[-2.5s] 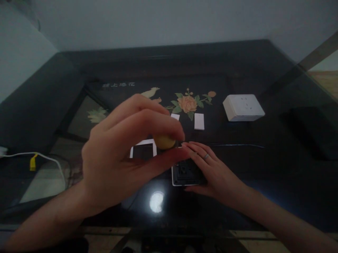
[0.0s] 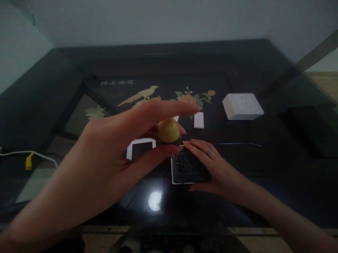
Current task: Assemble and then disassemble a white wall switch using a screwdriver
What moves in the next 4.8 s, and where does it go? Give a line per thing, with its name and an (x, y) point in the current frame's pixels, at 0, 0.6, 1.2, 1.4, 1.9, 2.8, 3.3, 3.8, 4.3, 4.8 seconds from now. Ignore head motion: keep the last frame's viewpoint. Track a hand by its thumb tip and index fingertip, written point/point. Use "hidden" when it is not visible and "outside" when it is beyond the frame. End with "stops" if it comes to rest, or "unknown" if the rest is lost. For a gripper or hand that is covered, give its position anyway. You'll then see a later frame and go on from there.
yellow and black screwdriver: (170, 132) (167, 135) (164, 144) (166, 132) (171, 135) (169, 130) (178, 142) (178, 153) (168, 139) (168, 136)
left hand: (174, 146)/(195, 118) (171, 145)/(191, 125) (187, 147)/(182, 141) (175, 142)/(188, 126) (175, 146)/(194, 123) (172, 139)/(185, 112) (184, 149)/(199, 129) (194, 159)/(190, 140) (170, 152)/(188, 117) (174, 145)/(184, 118)
right hand: (189, 186)/(182, 143) (188, 185)/(182, 145) (188, 185)/(183, 145) (188, 185)/(183, 143) (189, 183)/(183, 141) (189, 182)/(183, 140) (189, 183)/(183, 141) (188, 185)/(182, 142) (189, 184)/(182, 143) (200, 189)/(187, 143)

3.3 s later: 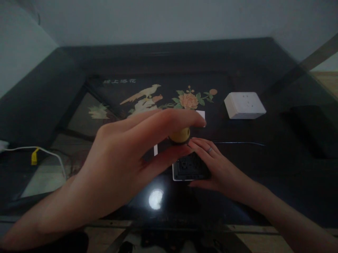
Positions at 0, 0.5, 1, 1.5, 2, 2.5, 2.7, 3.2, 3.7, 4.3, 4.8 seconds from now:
yellow and black screwdriver: (180, 136) (179, 147) (170, 133) (170, 131) (169, 132) (152, 103) (153, 103) (157, 113) (155, 115) stops
left hand: (185, 144)/(200, 124) (195, 154)/(191, 135) (171, 147)/(189, 112) (175, 140)/(186, 114) (177, 144)/(186, 113) (160, 110)/(149, 85) (151, 106)/(150, 104) (155, 117)/(158, 110) (163, 118)/(168, 111) (177, 178)/(186, 144) (175, 177)/(183, 139)
right hand: (189, 180)/(184, 139) (189, 182)/(183, 140) (189, 181)/(183, 141) (200, 187)/(189, 140) (201, 179)/(191, 143) (201, 179)/(190, 142) (200, 179)/(190, 141) (204, 193)/(190, 140) (204, 188)/(190, 140) (202, 178)/(192, 145) (201, 177)/(193, 145)

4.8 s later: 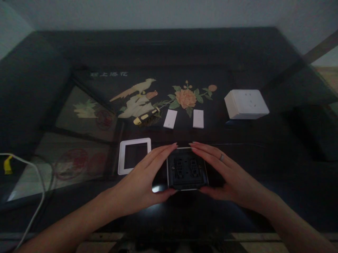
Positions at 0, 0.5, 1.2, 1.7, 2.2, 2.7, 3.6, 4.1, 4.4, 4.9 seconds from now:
white rocker button: (199, 118) (199, 118) (199, 118) (199, 118) (199, 118) (199, 118) (198, 119) (198, 121) (206, 130) (198, 169)
left hand: (170, 185)/(179, 145) (171, 185)/(179, 146) (170, 189)/(181, 149) (173, 191)/(183, 152) (174, 187)/(181, 148) (175, 188)/(181, 150) (175, 192)/(175, 146) (175, 190)/(174, 146) (174, 189)/(175, 147) (171, 188)/(174, 148)
right hand: (199, 184)/(190, 151) (198, 184)/(191, 152) (205, 191)/(195, 150) (207, 186)/(196, 149) (201, 188)/(193, 152) (199, 189)/(191, 152) (199, 127)/(194, 113) (197, 129)/(193, 116) (205, 142)/(200, 122) (204, 186)/(194, 167)

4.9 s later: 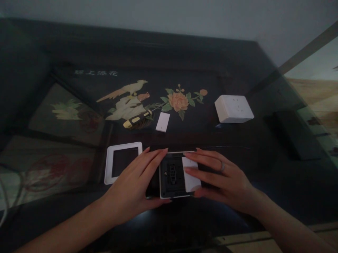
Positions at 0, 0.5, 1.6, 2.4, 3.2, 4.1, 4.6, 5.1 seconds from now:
right hand: (197, 191)/(187, 171) (193, 192)/(184, 172) (191, 195)/(183, 170) (190, 187)/(181, 171) (188, 177)/(179, 169) (188, 177)/(178, 167) (188, 178)/(178, 167) (184, 178)/(181, 149)

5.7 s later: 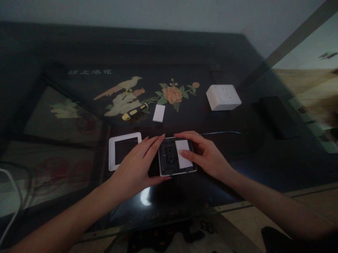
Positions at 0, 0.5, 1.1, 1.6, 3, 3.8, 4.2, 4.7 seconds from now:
white rocker button: (159, 113) (159, 113) (159, 113) (159, 113) (157, 115) (171, 154) (171, 155) (172, 157)
left hand: (165, 173)/(166, 136) (164, 172)/(166, 136) (164, 175)/(166, 136) (163, 176)/(165, 136) (157, 123)/(161, 109) (170, 165)/(175, 150) stops
right hand: (179, 152)/(174, 138) (179, 152)/(174, 142) (179, 154)/(172, 140) (178, 165)/(172, 137) (184, 183)/(176, 134) unknown

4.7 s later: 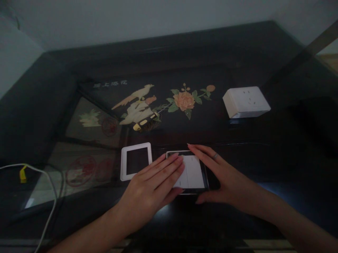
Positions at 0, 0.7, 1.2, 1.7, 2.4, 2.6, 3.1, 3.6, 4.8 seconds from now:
white rocker button: (181, 174) (180, 173) (181, 174) (181, 174) (179, 176) (180, 175) (180, 175) (178, 198) (178, 198)
white square switch frame: (136, 161) (136, 161) (136, 161) (136, 161) (136, 161) (136, 161) (136, 161) (137, 161) (176, 151)
left hand: (180, 185)/(186, 168) (180, 188)/(184, 165) (180, 181)/(186, 165) (179, 182)/(186, 165) (176, 180)/(184, 161) (178, 183)/(184, 161) (179, 184)/(186, 161) (132, 164)/(140, 148) (137, 143)/(185, 164)
right hand: (193, 202)/(186, 145) (193, 201)/(186, 145) (192, 199)/(186, 149) (192, 197)/(186, 147) (192, 191)/(186, 148) (192, 188)/(183, 152) (191, 186)/(183, 153) (198, 175)/(190, 148) (205, 158)/(205, 149)

